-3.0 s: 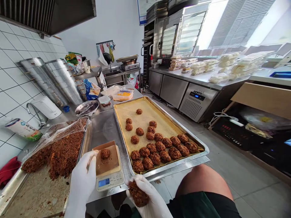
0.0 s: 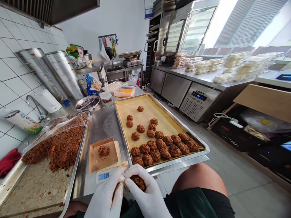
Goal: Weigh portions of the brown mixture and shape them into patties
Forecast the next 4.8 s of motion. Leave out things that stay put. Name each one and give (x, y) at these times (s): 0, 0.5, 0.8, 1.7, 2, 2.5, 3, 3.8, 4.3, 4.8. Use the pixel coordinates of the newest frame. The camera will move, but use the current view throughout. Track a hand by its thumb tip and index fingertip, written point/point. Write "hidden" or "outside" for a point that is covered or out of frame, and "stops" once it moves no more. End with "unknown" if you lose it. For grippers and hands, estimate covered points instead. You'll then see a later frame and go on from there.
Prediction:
handful of brown mixture: (138, 183) (141, 181) (140, 184) (139, 184) (137, 186) (135, 185) (137, 189) (137, 188) (138, 186) (137, 192)
left hand: (119, 184)/(121, 171) (121, 182)/(126, 176) (124, 188)/(128, 177) (128, 188)/(131, 176) (128, 189)/(134, 182) (127, 191)/(135, 181) (123, 187)/(130, 185) (101, 148)/(104, 148) (80, 156)/(83, 149) (88, 161)/(92, 155)
right hand: (126, 180)/(127, 182) (132, 177)/(133, 178) (131, 177)/(131, 179) (141, 172)/(132, 162) (135, 175)/(129, 170) (132, 186)/(127, 173) (134, 189)/(128, 178) (135, 175)/(130, 173) (140, 173)/(134, 168) (132, 182)/(130, 179)

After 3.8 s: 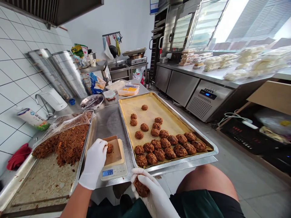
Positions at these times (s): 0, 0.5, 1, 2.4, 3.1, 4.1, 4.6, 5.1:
small brown mixture ball: (109, 148) (108, 148) (108, 148) (108, 148) (108, 148) (111, 146) (106, 146) (101, 157)
left hand: (106, 146)/(108, 146) (85, 152)/(88, 146) (93, 157)/(96, 152) (117, 167)/(116, 156) (96, 150)/(101, 145) (113, 149)/(114, 147) (111, 147)/(107, 145) (109, 152)/(106, 148)
right hand: (139, 173)/(134, 171) (144, 171)/(138, 167) (136, 180)/(134, 177) (141, 179)/(138, 173) (146, 178)/(142, 172) (149, 173)/(141, 171) (151, 172)/(144, 172) (148, 172)/(141, 171)

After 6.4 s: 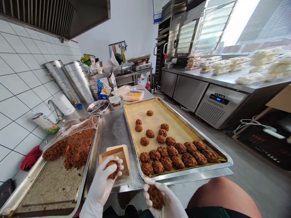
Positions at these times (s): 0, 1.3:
small brown mixture ball: (112, 169) (104, 171)
left hand: (117, 164)/(118, 160) (105, 155)/(106, 161)

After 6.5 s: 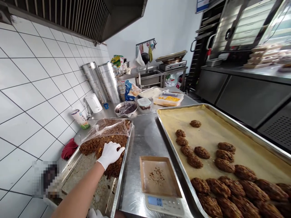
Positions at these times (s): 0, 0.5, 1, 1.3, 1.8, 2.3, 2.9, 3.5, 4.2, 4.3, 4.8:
handful of brown mixture: hidden hidden hidden hidden hidden hidden (101, 194) (118, 177) hidden hidden hidden
large lump of brown mixture: (114, 168) (113, 167) (103, 192) (103, 182) (107, 180) (108, 179) (78, 170) (106, 182) (107, 194) (106, 190) (102, 197)
left hand: (124, 150)/(120, 150) (122, 153)/(121, 148) (123, 190)/(114, 189) (101, 178)/(102, 174) (107, 176)/(102, 174) (106, 173)/(106, 168) (70, 173)/(72, 162) (103, 191)/(102, 168) (97, 199)/(102, 168) (85, 184)/(90, 168) (103, 197)/(98, 183)

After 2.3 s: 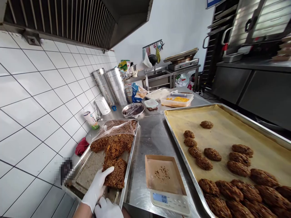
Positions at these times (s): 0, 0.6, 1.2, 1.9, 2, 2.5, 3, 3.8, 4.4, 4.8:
handful of brown mixture: hidden (109, 184) (124, 171) hidden hidden hidden hidden hidden hidden hidden
large lump of brown mixture: (115, 173) (90, 162) (114, 174) (114, 182) (113, 179) (110, 184) (114, 179) (124, 188) (127, 194) (134, 198)
left hand: (114, 167)/(114, 164) (84, 163)/(86, 155) (111, 182)/(110, 162) (106, 185)/(110, 161) (96, 172)/(100, 160) (111, 185)/(107, 173) (96, 179)/(98, 166) (121, 182)/(116, 168) (119, 181)/(121, 176) (132, 198)/(123, 183)
right hand: (99, 211)/(97, 209) (115, 168)/(104, 172) (116, 170)/(117, 166) (123, 164)/(119, 159) (125, 163)/(121, 157) (116, 167)/(114, 168) (122, 169)/(122, 159) (129, 166)/(119, 168) (138, 173)/(129, 168) (136, 171)/(130, 176)

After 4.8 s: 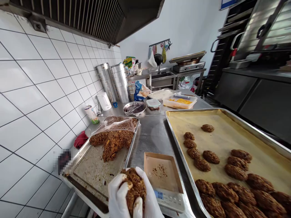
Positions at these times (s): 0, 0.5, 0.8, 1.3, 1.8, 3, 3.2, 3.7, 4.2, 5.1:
large lump of brown mixture: (134, 190) (116, 181) (128, 189) (117, 178) (126, 190) (139, 183) (139, 188) (135, 184) (146, 176) (154, 184)
left hand: (132, 190)/(124, 175) (105, 168)/(105, 157) (132, 192)/(131, 175) (104, 166)/(109, 155) (123, 190)/(117, 167) (130, 186)/(134, 171) (134, 188)/(133, 166) (127, 184)/(126, 167) (141, 202)/(146, 184) (145, 203)/(142, 179)
right hand: (138, 165)/(130, 170) (128, 156)/(114, 161) (134, 165)/(125, 168) (131, 173)/(127, 162) (128, 183)/(128, 162) (141, 172)/(140, 163) (142, 175)/(139, 164) (148, 179)/(135, 170) (144, 186)/(149, 160) (159, 182)/(154, 164)

